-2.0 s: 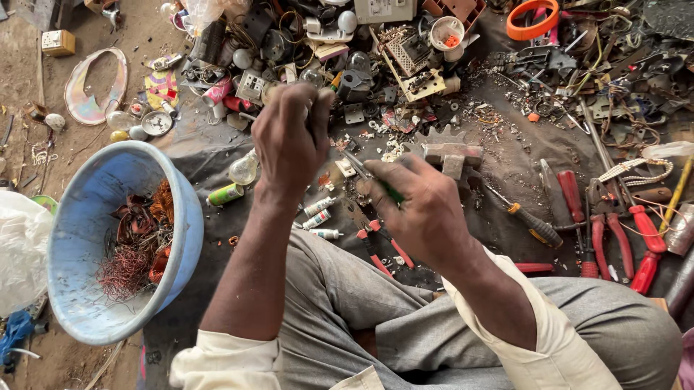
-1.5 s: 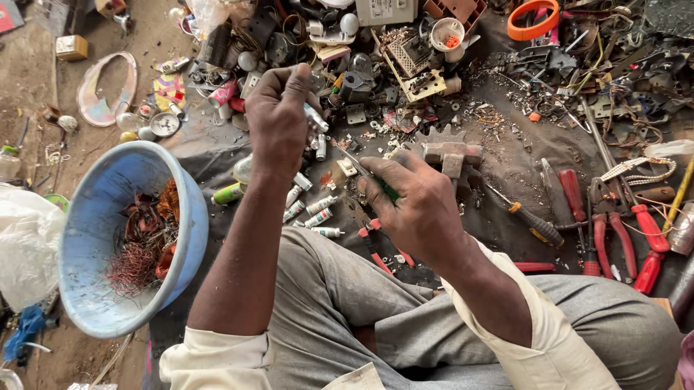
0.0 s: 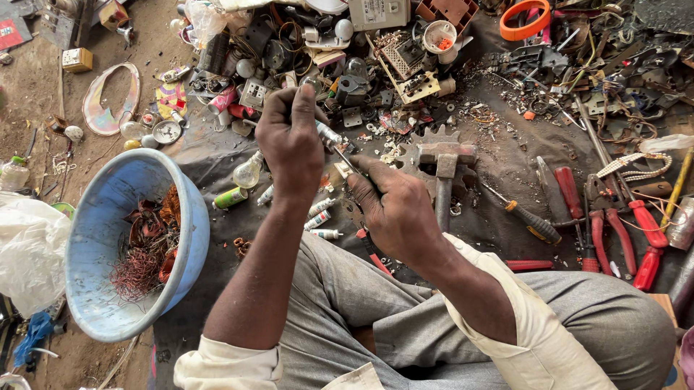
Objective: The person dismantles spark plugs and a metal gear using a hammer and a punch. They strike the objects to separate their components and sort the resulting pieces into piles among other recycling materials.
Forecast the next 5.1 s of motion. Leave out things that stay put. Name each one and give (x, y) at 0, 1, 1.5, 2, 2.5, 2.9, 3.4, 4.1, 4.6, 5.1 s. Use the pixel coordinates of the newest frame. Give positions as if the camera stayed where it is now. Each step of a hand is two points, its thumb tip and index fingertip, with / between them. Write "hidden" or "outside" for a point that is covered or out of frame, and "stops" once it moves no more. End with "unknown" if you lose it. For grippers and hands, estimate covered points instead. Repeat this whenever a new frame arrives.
green-handled punch tool: (356, 170) (390, 187) (391, 174) (437, 124) (422, 185) (392, 169) (396, 167) (398, 166) (398, 167) (408, 163)
small white cylindrical plug: (330, 135) (336, 158) hidden hidden hidden hidden hidden hidden hidden hidden
left hand: (304, 89)/(311, 103) (350, 152)/(335, 137) (359, 163)/(332, 133) (356, 149)/(360, 151) (389, 190)/(395, 178) (363, 173)/(369, 159) (363, 171)/(374, 166) (368, 169)/(379, 171) (368, 172)/(378, 168) (362, 160)/(366, 157)
right hand: (349, 176)/(350, 158) (380, 174)/(379, 175) (379, 185)/(381, 173) (445, 100)/(427, 103) (438, 159)/(422, 173) (375, 179)/(377, 166) (380, 172)/(380, 172) (381, 170)/(378, 170) (379, 176)/(380, 174) (393, 170)/(397, 157)

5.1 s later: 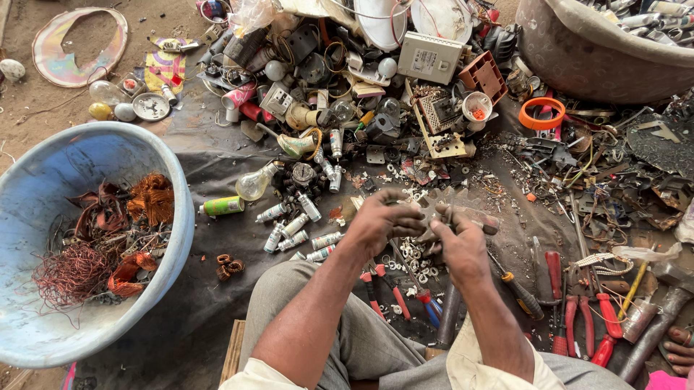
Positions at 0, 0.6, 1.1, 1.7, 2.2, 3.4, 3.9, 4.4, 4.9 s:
green-handled punch tool: (449, 219) (423, 227) (423, 224) (424, 227) (428, 221) (430, 231) (420, 237) (424, 233) (440, 230)
small white plug tip: (415, 209) (408, 199) (407, 200) (409, 210) (400, 199) (406, 210) (399, 205) (390, 201) (420, 211)
left hand: (413, 204)/(413, 201) (400, 191)/(400, 191) (401, 193)/(408, 191) (404, 198)/(414, 200) (396, 190)/(402, 189) (408, 196)/(415, 203) (396, 188)/(402, 221) (368, 167)/(399, 195) (412, 198)/(429, 196)
right hand: (435, 222)/(436, 209) (420, 231)/(423, 211) (422, 233)/(425, 217) (425, 237)/(420, 221) (429, 234)/(424, 223) (423, 232)/(421, 219) (411, 237)/(409, 220) (419, 234)/(419, 220) (424, 225)/(429, 218)

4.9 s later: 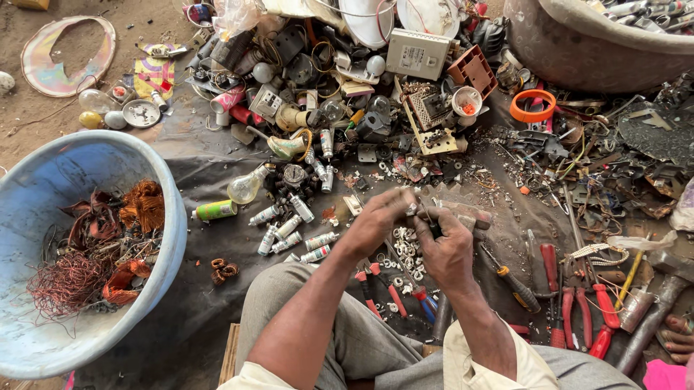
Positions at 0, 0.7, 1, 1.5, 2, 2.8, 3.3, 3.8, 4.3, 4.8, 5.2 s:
green-handled punch tool: (432, 225) (393, 253) (380, 263) (427, 218) (438, 213) (419, 218) (424, 227) (426, 222) (610, 95) (540, 246) (474, 245)
metal-handled hammer: (465, 224) (465, 224) (465, 224) (465, 224) (465, 224) (465, 224) (465, 224) (465, 224) (465, 224) (465, 224) (470, 261)
small white plug tip: hidden hidden hidden hidden (415, 213) (409, 192) (411, 203) (414, 208) hidden hidden hidden
left hand: (402, 193)/(420, 191) (373, 181)/(365, 171) (375, 180)/(368, 173) (401, 201)/(406, 204) (411, 216)/(414, 208) (400, 195)/(408, 185) (407, 205)/(416, 197) (412, 206)/(411, 213) (411, 218)/(413, 221) (431, 249)/(430, 241) (389, 206)/(385, 207)
right hand: (416, 220)/(421, 213) (402, 267)/(400, 255) (393, 268)/(383, 258) (407, 232)/(402, 216) (420, 218)/(418, 207) (420, 226)/(421, 213) (417, 228)/(418, 215) (409, 224)/(412, 208) (588, 107)/(595, 109) (493, 242)/(500, 244) (448, 262)/(466, 255)

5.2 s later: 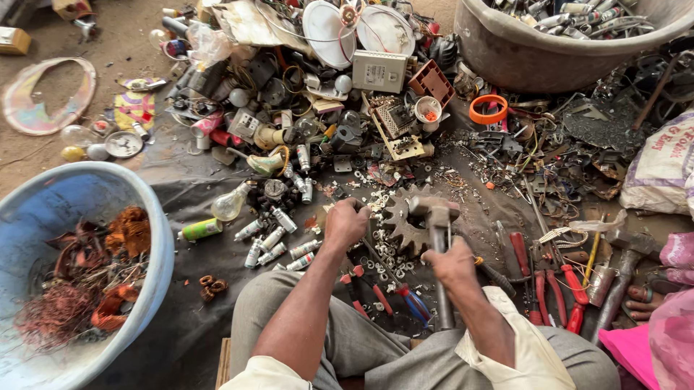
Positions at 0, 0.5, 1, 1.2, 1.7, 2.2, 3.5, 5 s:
green-handled punch tool: (449, 238) (481, 233) (460, 221) (454, 220) (420, 229) (431, 221) (451, 205) hidden
metal-handled hammer: (439, 244) (474, 238) (462, 236) stops
large metal gear: (419, 219) (419, 219) (419, 219) (419, 219) (419, 219) (419, 219) (412, 209) (392, 232)
small cream rectangular switch part: (332, 208) (332, 208) (332, 208) (332, 208) (332, 208) (331, 211) (294, 245) (294, 245)
left hand: (367, 208)/(364, 210) (356, 215)/(364, 211) (369, 227)/(368, 230) (367, 235)/(370, 233) (391, 215)/(393, 202) (361, 231)/(360, 210) (387, 201)/(382, 203) (386, 229)/(363, 232)
right hand: (426, 257)/(443, 248) (463, 246)/(481, 245) (438, 225)/(450, 221) (435, 223)/(444, 219) (401, 232)/(402, 220) (419, 224)/(425, 222) (430, 207)/(442, 211) (400, 232)/(421, 224)

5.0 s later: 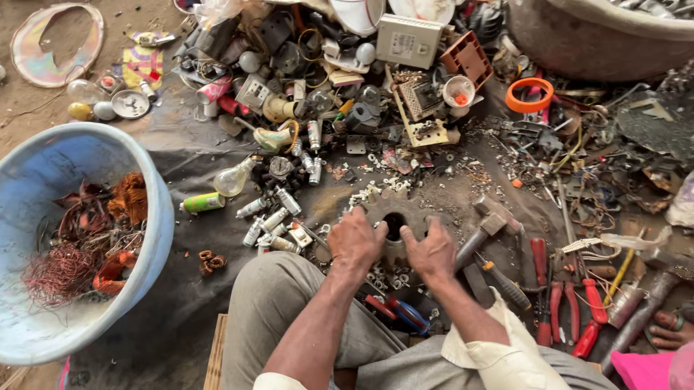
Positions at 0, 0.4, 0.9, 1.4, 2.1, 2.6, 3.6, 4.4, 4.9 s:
green-handled punch tool: hidden (426, 240) (448, 234) (449, 235) hidden hidden hidden hidden hidden
large metal gear: (394, 227) (398, 233) (421, 226) (424, 222) (429, 218) stops
small white cylindrical plug: hidden hidden hidden hidden hidden hidden (248, 179) (358, 207) (386, 212)
left hand: (385, 225)/(361, 225) (390, 227)/(370, 214) (410, 216)/(392, 195) (395, 207)/(380, 184) (287, 170)/(271, 159) (247, 205)/(233, 194) (248, 195)/(243, 192) (369, 205)/(374, 213) (379, 220)/(384, 211)
right hand: (402, 228)/(428, 221) (402, 241)/(432, 244) (423, 229)/(453, 239) (428, 236)/(460, 232) (370, 261)/(378, 258) (370, 255)/(378, 249) (366, 262)/(374, 254) (394, 233)/(396, 225) (458, 249)/(471, 251)

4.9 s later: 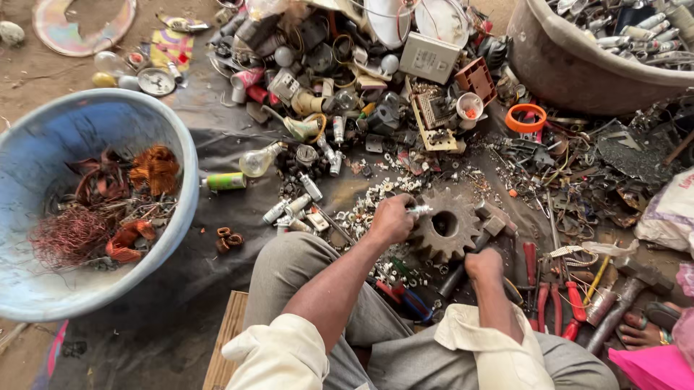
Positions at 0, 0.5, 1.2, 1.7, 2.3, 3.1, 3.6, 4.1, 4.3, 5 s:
metal-handled hammer: (479, 244) (487, 244) (462, 218) (455, 220) (460, 220) (488, 198) (468, 204) (470, 210) (618, 242) (600, 248)
small white cylindrical plug: (420, 210) (427, 201) (422, 202) (420, 202) (422, 203) (422, 200) stops
left hand: (415, 216)/(416, 210) (423, 205)/(419, 201) (421, 209)/(417, 203) (419, 204)/(418, 204) (419, 209)/(419, 208) (417, 207)/(416, 205) (408, 205)/(408, 201) stops
right hand: (468, 254)/(477, 257) (472, 245)/(470, 247) (462, 236)/(475, 241) (459, 227)/(459, 237) (456, 234)/(468, 243) (476, 227)/(475, 224) (462, 227)/(462, 240) (463, 235)/(467, 255) (563, 249)/(551, 229) (472, 224)/(477, 218)

